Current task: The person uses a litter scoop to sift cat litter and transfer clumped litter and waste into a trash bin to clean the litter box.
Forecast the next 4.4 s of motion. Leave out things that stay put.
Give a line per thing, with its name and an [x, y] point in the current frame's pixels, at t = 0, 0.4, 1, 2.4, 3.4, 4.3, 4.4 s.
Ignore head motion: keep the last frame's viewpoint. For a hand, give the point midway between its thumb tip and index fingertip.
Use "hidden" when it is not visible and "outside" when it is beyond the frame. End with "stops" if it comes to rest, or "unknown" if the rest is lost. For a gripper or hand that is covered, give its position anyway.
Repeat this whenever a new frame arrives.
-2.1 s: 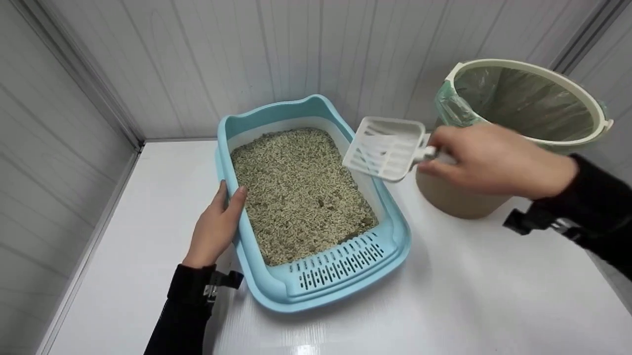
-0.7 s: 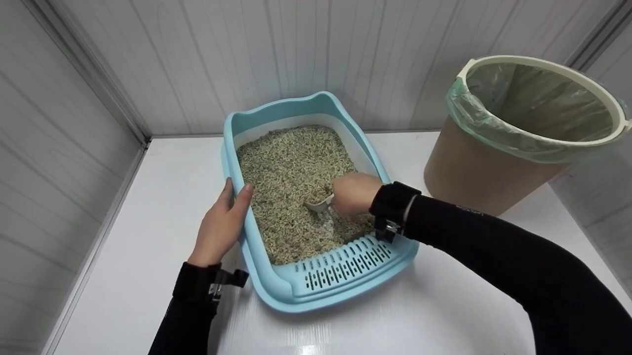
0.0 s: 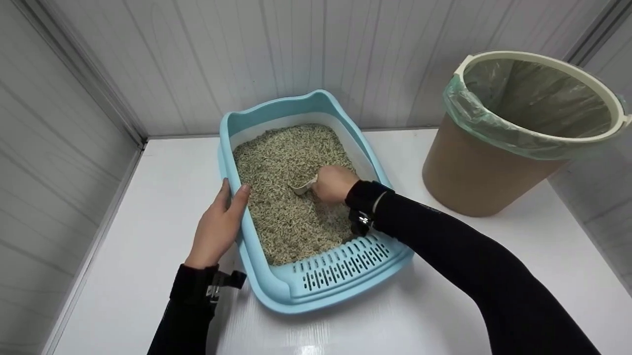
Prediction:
white slotted litter scoop: [302, 181] [301, 180] [301, 175] [304, 157] [312, 151] stops
right hand: [318, 186] [315, 185] [314, 181] [325, 174] [335, 176] [340, 173] [341, 172]

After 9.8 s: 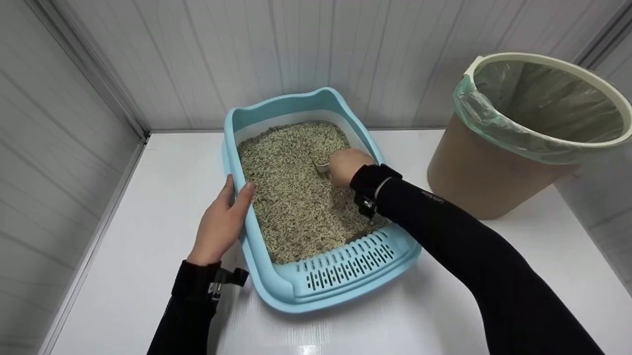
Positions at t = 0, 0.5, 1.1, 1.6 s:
white slotted litter scoop: [322, 166] [319, 156] [319, 141] [308, 139]
right hand: [336, 177] [328, 165] [323, 158] [319, 162]

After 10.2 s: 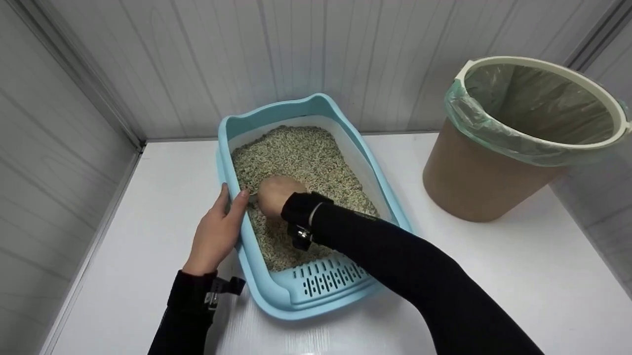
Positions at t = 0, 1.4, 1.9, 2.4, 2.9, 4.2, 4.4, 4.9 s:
white slotted litter scoop: [253, 197] [262, 176] [276, 171] [292, 167] [306, 165] [320, 163] stops
right hand: [266, 203] [281, 189] [295, 186] [314, 181] [332, 183] [348, 182] stops

